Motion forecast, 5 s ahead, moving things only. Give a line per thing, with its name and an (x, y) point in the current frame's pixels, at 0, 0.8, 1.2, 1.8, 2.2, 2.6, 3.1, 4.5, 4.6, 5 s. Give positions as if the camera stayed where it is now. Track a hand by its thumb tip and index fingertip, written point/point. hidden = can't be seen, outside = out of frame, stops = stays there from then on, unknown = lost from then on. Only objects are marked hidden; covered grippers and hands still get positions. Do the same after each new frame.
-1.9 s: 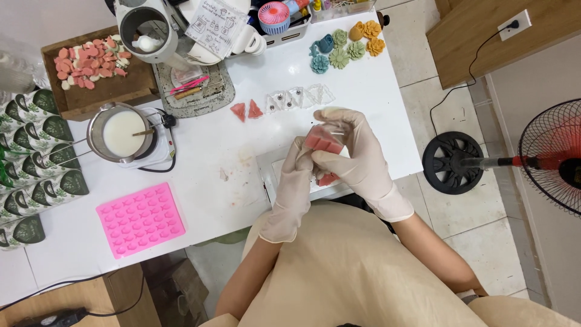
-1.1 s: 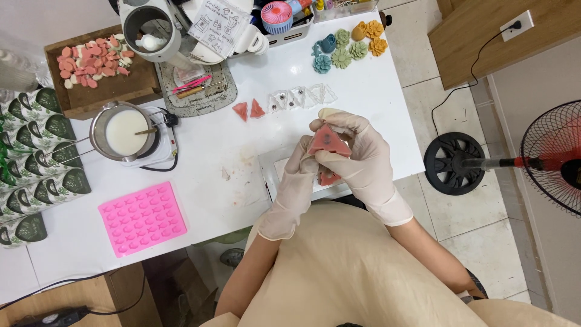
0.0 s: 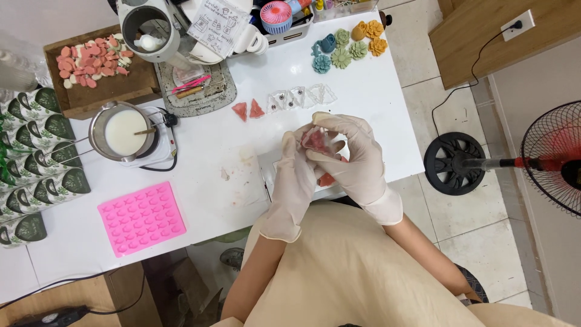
pink tree-shaped wax piece: (316, 141) (284, 154) (278, 158) (291, 142) (303, 159) (311, 153) (291, 179) (307, 174) (305, 173) (312, 171)
clear tree-shaped plastic mold: (317, 139) (367, 104) (349, 96) (331, 86) (328, 90) stops
left hand: (285, 134)/(314, 124) (271, 137)/(302, 128) (271, 141)/(287, 140) (268, 118)/(308, 108) (279, 135)/(303, 146) (272, 149)/(307, 143) (307, 189)/(292, 151) (307, 189)/(319, 158) (309, 193)/(311, 147) (319, 189)/(313, 151)
right hand: (311, 156)/(322, 124) (374, 102)/(360, 98) (351, 87)/(355, 90) (340, 89)/(341, 71) (310, 176)/(291, 139) (304, 168)/(307, 149) (345, 156)/(339, 153) (364, 160)/(358, 155) (361, 164)/(357, 153) (356, 175)/(353, 149)

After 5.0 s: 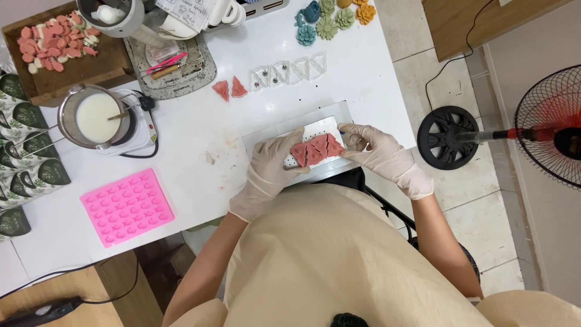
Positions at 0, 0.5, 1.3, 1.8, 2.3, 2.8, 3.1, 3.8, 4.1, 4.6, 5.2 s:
pink wax tree in clear mold: (221, 89) (221, 89) (225, 92) (284, 117) (295, 117) (296, 117) (296, 112) (297, 109) (297, 109) (297, 111) (297, 116)
left hand: (306, 173)/(298, 132) (284, 153)/(264, 112) (243, 105)/(215, 76) (293, 140)/(274, 92) (287, 124)/(280, 98) (286, 130)/(280, 97) (289, 122)/(282, 94) (289, 121)/(278, 87) (291, 123)/(277, 89) (284, 115)/(281, 98) (284, 118)/(285, 103)
right hand: (344, 156)/(341, 129) (352, 152)/(348, 125) (321, 111)/(315, 94) (295, 119)/(288, 112) (301, 125)/(287, 116) (301, 128)/(294, 113) (303, 122)/(296, 107) (305, 119)/(296, 123) (306, 119)/(296, 125) (307, 118)/(300, 105) (308, 115)/(299, 117)

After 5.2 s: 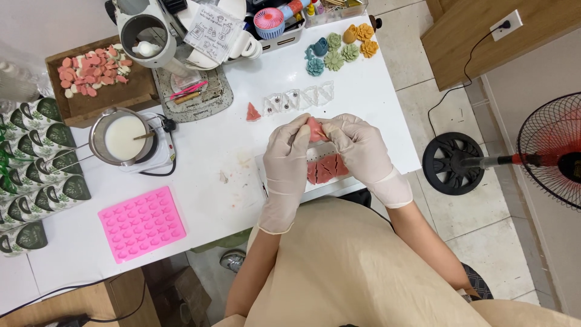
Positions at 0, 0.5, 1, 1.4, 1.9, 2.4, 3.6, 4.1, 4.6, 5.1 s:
pink wax tree in clear mold: (315, 130) (314, 124) (321, 132) (319, 135) (315, 130) (313, 129) (307, 123) (298, 138) (303, 136) (303, 136)
left hand: (305, 131)/(305, 118) (303, 129)/(300, 111) (310, 127)/(310, 122) (314, 131)/(317, 117) (308, 133)/(308, 114) (303, 129)/(308, 115) (301, 131)/(301, 112) (309, 147)/(293, 120) (305, 147)/(297, 125) (307, 146)/(298, 128)
right hand: (327, 128)/(318, 131) (326, 130)/(320, 125) (329, 123)/(322, 115) (328, 131)/(317, 119) (321, 142)/(319, 119) (323, 133)/(311, 123) (312, 144)/(313, 119) (322, 142)/(315, 130) (318, 146)/(318, 129) (316, 144)/(318, 131)

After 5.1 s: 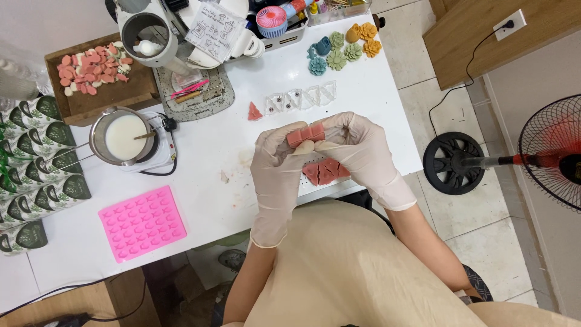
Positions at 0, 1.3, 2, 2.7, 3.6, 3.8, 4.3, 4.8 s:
pink wax tree in clear mold: (306, 135) (309, 128) (305, 127) (300, 124) (299, 128) (301, 129) (309, 130) (311, 143)
left hand: (310, 145)/(301, 127) (305, 141)/(296, 120) (303, 139)/(293, 124) (295, 136)/(291, 119) (300, 139)/(296, 127) (300, 139)/(295, 129) (316, 158)/(274, 106) (312, 162)/(308, 127)
right hand: (319, 143)/(321, 130) (317, 138)/(315, 117) (313, 138)/(312, 122) (310, 135)/(310, 120) (308, 141)/(309, 128) (308, 141)/(309, 128) (315, 137)/(313, 125) (329, 137)/(317, 119)

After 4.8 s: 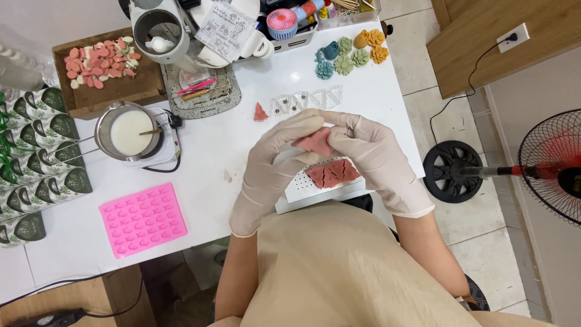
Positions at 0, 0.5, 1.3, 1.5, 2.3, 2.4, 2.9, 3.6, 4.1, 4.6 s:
pink wax tree in clear mold: (316, 142) (314, 135) (298, 146) (298, 149) (303, 146) (303, 145) (304, 148) (307, 153) (309, 155) (315, 156)
left hand: (317, 160)/(314, 125) (307, 147)/(306, 127) (285, 144)/(301, 127) (285, 145)/(301, 127) (311, 163)/(304, 137) (311, 161)/(304, 138) (318, 165)/(292, 131) (308, 164)/(304, 139) (312, 165)/(305, 150) (313, 166)/(309, 149)
right hand: (334, 136)/(323, 118) (324, 148)/(321, 137) (315, 151)/(311, 133) (316, 153)/(316, 138) (318, 158)/(321, 146) (320, 157)/(323, 146) (322, 156)/(319, 137) (315, 163)/(309, 151) (319, 167)/(315, 153) (323, 167)/(322, 151)

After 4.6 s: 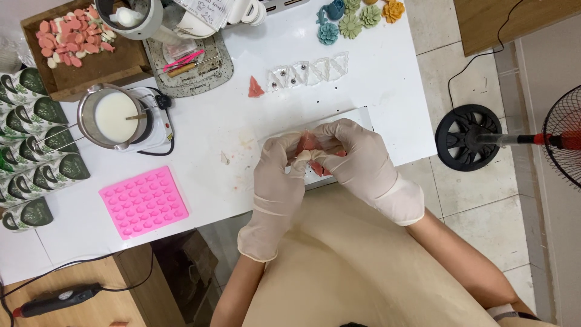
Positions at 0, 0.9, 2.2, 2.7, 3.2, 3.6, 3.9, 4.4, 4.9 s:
pink wax tree in clear mold: (308, 144) (326, 123) (322, 129) (329, 132) (345, 138) (350, 163) (345, 154) (321, 142) (352, 134)
left hand: (305, 155)/(302, 135) (293, 137)/(308, 139) (307, 137)/(308, 142) (313, 142)/(291, 119) (263, 127)/(302, 100) (278, 129)/(322, 104) (295, 138)/(332, 117) (315, 137)/(324, 109) (358, 143)/(352, 108)
right hand: (317, 156)/(316, 138) (339, 140)/(326, 120) (341, 141)/(322, 122) (357, 124)/(317, 120) (328, 160)/(353, 115) (320, 172)/(332, 131) (326, 171)/(345, 132) (348, 152)/(346, 119) (365, 147)/(357, 130)

